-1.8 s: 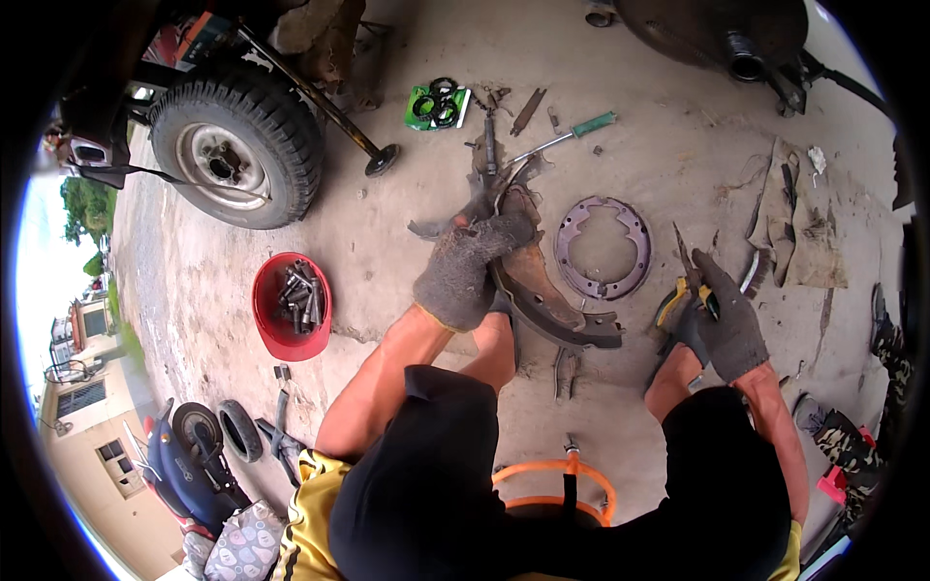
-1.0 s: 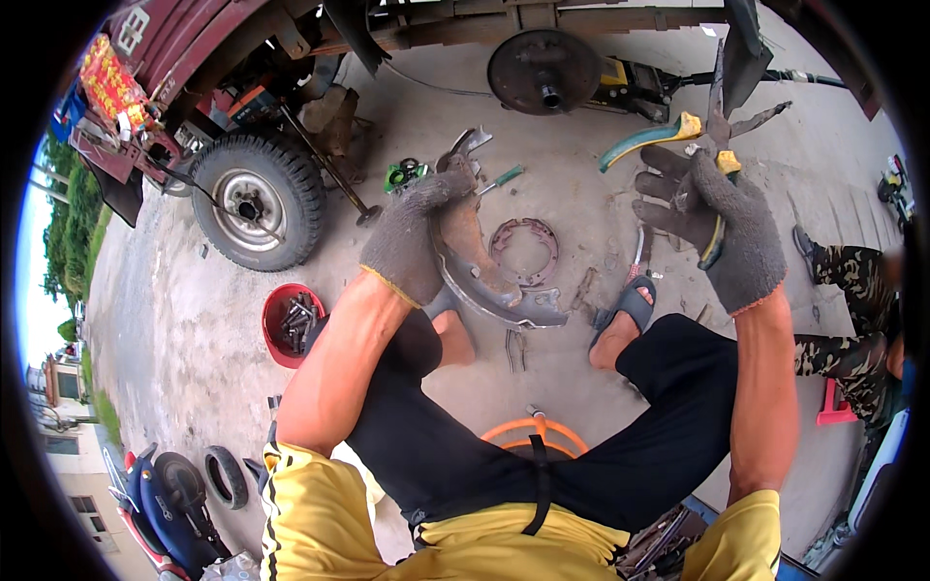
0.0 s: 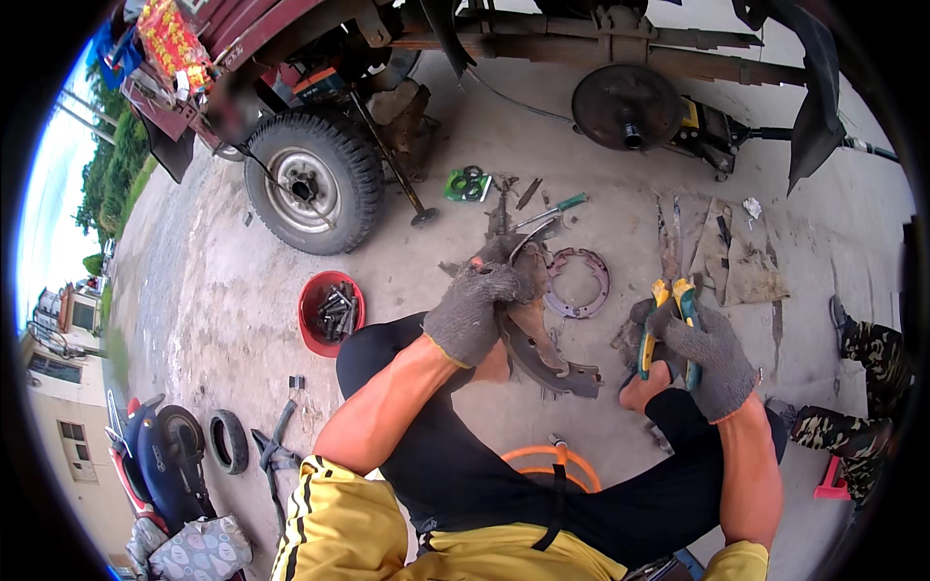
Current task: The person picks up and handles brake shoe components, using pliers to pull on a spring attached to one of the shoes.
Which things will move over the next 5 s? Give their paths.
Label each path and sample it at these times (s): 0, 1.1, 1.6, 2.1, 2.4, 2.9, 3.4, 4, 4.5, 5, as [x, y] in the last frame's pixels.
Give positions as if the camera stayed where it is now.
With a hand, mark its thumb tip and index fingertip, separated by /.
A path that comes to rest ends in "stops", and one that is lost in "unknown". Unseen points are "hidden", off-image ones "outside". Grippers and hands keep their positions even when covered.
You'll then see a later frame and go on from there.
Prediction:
worn dark brake shoe: [522, 349] [522, 347] [523, 344] [524, 351] [516, 356] [519, 351] [517, 288] [520, 290] [520, 357] [532, 345]
rusty brake lever: [529, 317] [538, 327] [536, 323] [535, 332] [526, 337] [525, 338] hidden hidden [533, 330] [542, 309]
yellow and green long-nose pliers: [671, 283] [596, 344] [591, 340] [597, 340] [602, 343] [601, 345] [607, 346] [621, 345] [634, 310] [636, 318]
left hand: [514, 275]/[527, 249] [528, 306]/[539, 265] [518, 302]/[529, 263] [525, 302]/[530, 262] [523, 307]/[531, 269] [527, 300]/[519, 258] [530, 307]/[514, 255] [523, 305]/[528, 263] [539, 292]/[544, 263] [535, 278]/[543, 256]
right hand: [662, 324]/[648, 315] [617, 374]/[593, 382] [615, 379]/[583, 380] [622, 365]/[598, 379] [632, 367]/[607, 387] [631, 367]/[597, 381] [636, 359]/[615, 383] [646, 360]/[640, 376] [630, 354]/[637, 349] [631, 356]/[647, 341]

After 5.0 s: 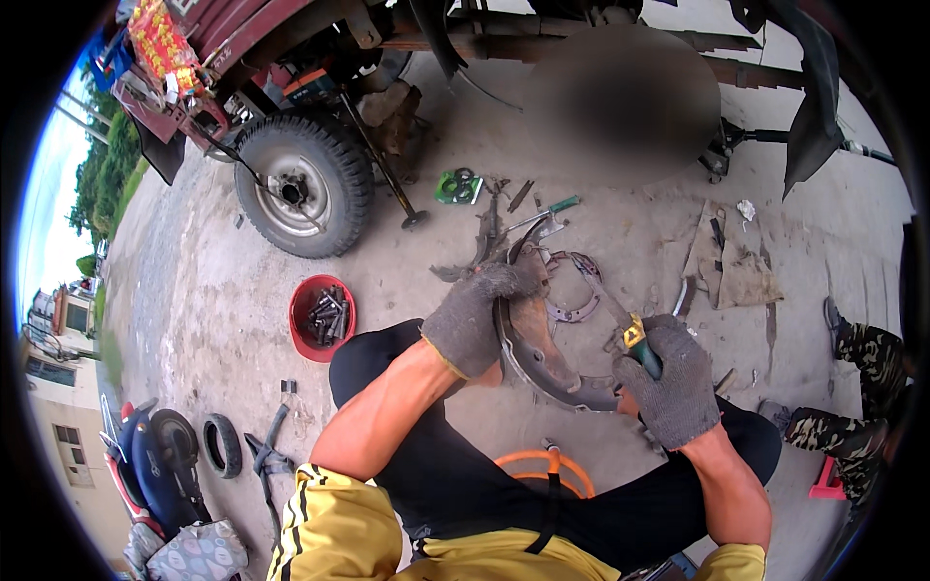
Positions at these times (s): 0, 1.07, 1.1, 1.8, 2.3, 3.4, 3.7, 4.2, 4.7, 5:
worn dark brake shoe: [523, 356] [541, 350] [541, 351] [536, 354] [526, 365] [525, 364] [524, 358] [530, 357] [552, 370] [542, 373]
rusty brake lever: [533, 320] [551, 327] [551, 328] [548, 332] [540, 342] [540, 341] [538, 336] [543, 339] [564, 353] [555, 354]
yellow and green long-nose pliers: [629, 328] [618, 320] [622, 318] [622, 319] [633, 318] [630, 320] [632, 325] [629, 327] [644, 321] [644, 312]
left hand: [526, 288]/[534, 264] [539, 298]/[548, 278] [539, 298]/[547, 278] [537, 318]/[548, 283] [540, 310]/[553, 278] [543, 316]/[549, 281] [541, 311]/[545, 272] [539, 313]/[541, 282] [561, 321]/[556, 297] [557, 307]/[541, 291]
right hand: [623, 367]/[640, 351] [618, 362]/[639, 343] [618, 362]/[639, 343] [624, 359]/[642, 339] [637, 355]/[653, 337] [633, 358]/[650, 333] [637, 360]/[651, 328] [636, 358]/[649, 334] [652, 349]/[665, 314] [645, 338]/[658, 298]

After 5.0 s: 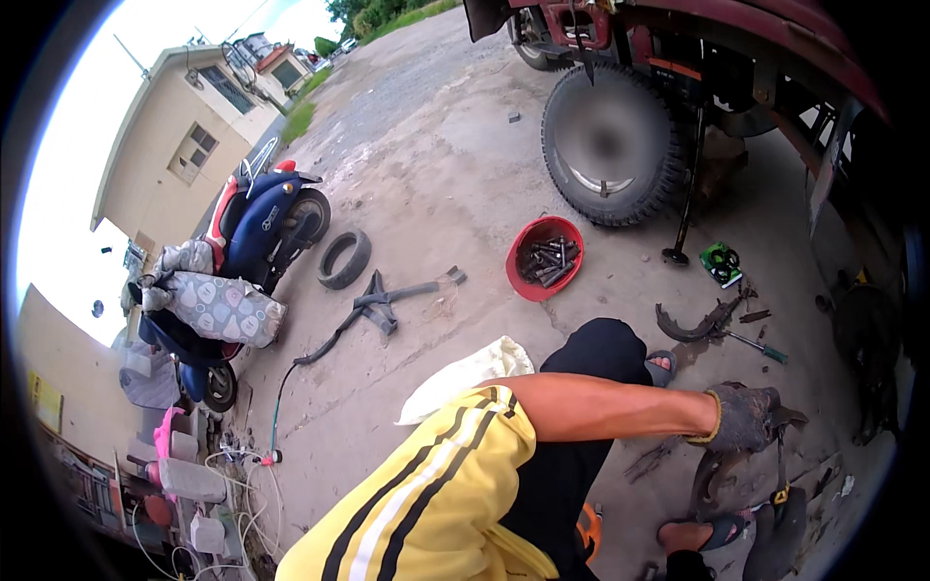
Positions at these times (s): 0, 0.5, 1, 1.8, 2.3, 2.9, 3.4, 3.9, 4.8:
worn dark brake shoe: [705, 474] [700, 468] [691, 461] [727, 463] [718, 460] [720, 454] [709, 400] [722, 436] [727, 446]
rusty brake lever: [724, 469] [719, 461] [714, 452] [748, 458] [740, 459] [741, 445] [735, 401] [747, 428] [752, 430]
yellow and green long-nose pliers: [780, 492] [774, 489] [755, 488] [763, 486] [759, 491] [792, 497] [760, 483] [755, 472] [762, 464]
left hand: [760, 441]/[757, 419] [755, 435]/[755, 414] [742, 432]/[747, 421] [750, 436]/[775, 410] [735, 443]/[763, 423] [765, 428]/[768, 406] [741, 386]/[744, 377] [744, 420]/[740, 416] [741, 437]/[749, 427]
right hand: [767, 511]/[792, 492] [760, 508]/[768, 505] [730, 532]/[747, 520] [742, 523]/[750, 508] [743, 517]/[749, 516] [764, 533]/[783, 519] [754, 488]/[755, 498] [755, 473]/[758, 477] [731, 461]/[734, 455]

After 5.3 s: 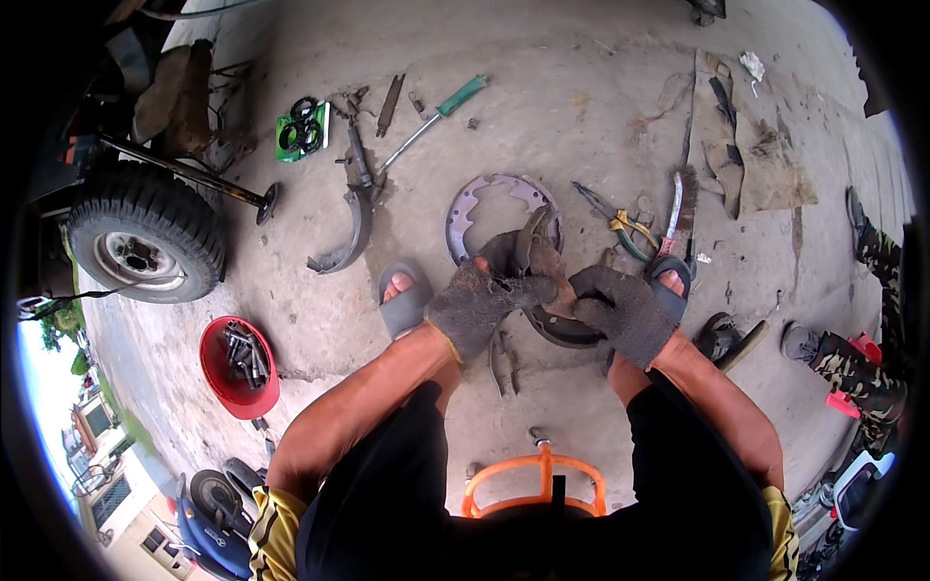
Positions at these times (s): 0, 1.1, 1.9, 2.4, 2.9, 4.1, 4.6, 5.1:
worn dark brake shoe: [543, 320] [537, 314] [521, 326] [516, 317] [514, 306] [565, 255] [602, 245] [577, 260]
rusty brake lever: [552, 276] [567, 258] [604, 211] [594, 217] stops
left hand: [534, 290]/[539, 256] [521, 286]/[527, 255] [516, 301]/[523, 272] [516, 290]/[529, 264] [516, 283]/[526, 257] [542, 199]/[560, 206] [572, 176]/[578, 160] [559, 268]/[563, 256]
right hand: [580, 310]/[573, 294] [596, 294]/[591, 276] [609, 224]/[618, 220] [615, 249]/[620, 234] [555, 338]/[545, 297] [583, 328]/[590, 267] [606, 300]/[621, 258] [583, 319]/[586, 277]

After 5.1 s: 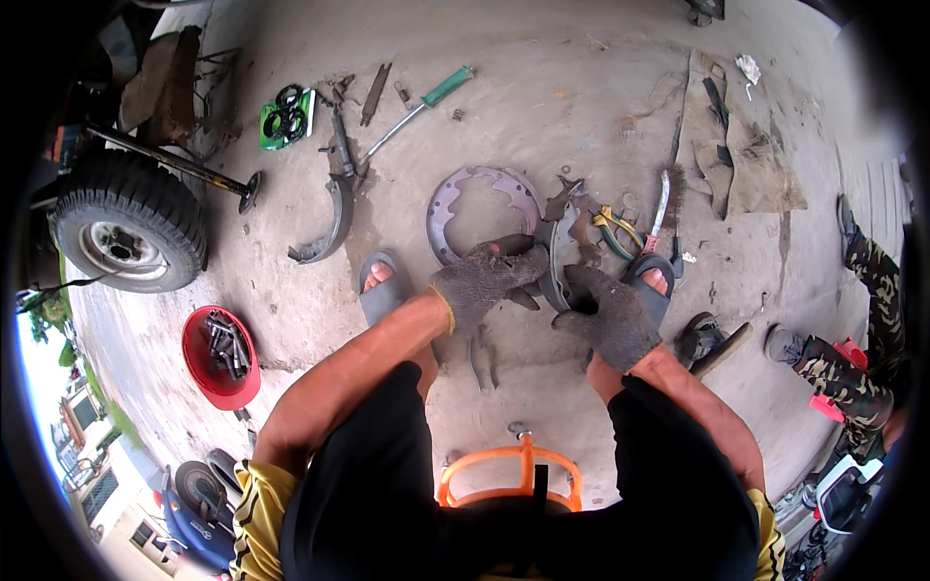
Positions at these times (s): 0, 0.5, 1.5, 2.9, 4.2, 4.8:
worn dark brake shoe: [558, 256] [519, 272] [593, 238] [581, 227] [704, 221] [702, 225]
new purple brake shoe: [532, 211] [532, 211] [532, 211] [530, 203] [489, 240] [477, 255]
left hand: [539, 263]/[544, 251] [532, 291]/[521, 282] [509, 273]/[512, 269] [554, 235]/[529, 237] [479, 257]/[499, 237] [467, 274]/[485, 254]
right hand: [563, 315]/[567, 273] [526, 322]/[543, 262] [595, 257]/[588, 235] [584, 249]/[574, 226] [699, 244]/[697, 232] [586, 259]/[594, 238]

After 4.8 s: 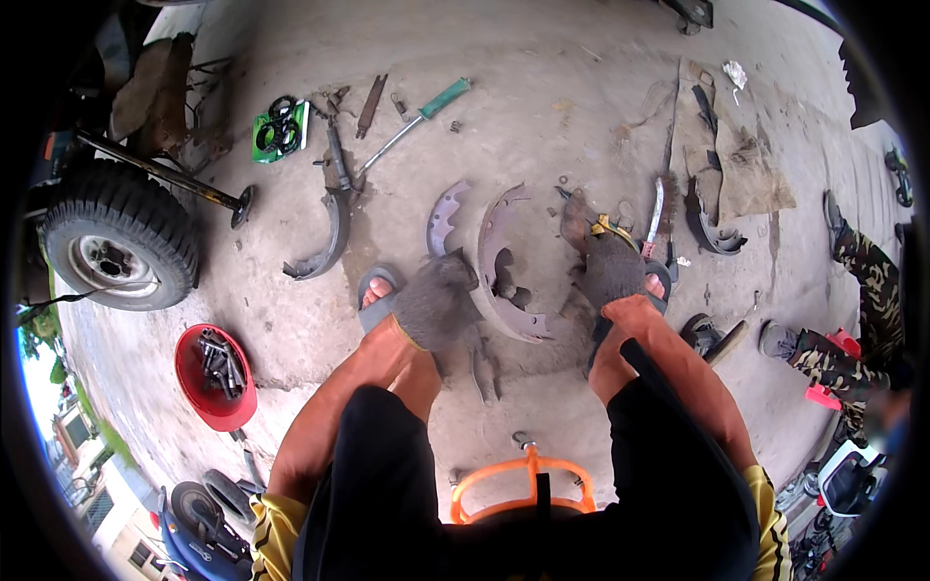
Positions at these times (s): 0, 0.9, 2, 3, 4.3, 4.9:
rusty brake lever: [577, 222] [555, 213] [497, 240] [498, 252] hidden hidden
new purple brake shoe: [488, 267] [463, 264] [475, 261] [480, 281] [536, 249] [560, 245]
left hand: [472, 286]/[487, 266] [459, 229]/[483, 232] [489, 269]/[498, 247] [488, 266]/[497, 264] [547, 299]/[520, 254] [541, 299]/[526, 268]
right hand: [585, 268]/[591, 246] [587, 243]/[572, 225] [514, 284]/[520, 264] [513, 280]/[520, 272] [547, 251]/[536, 245] [570, 250]/[551, 231]

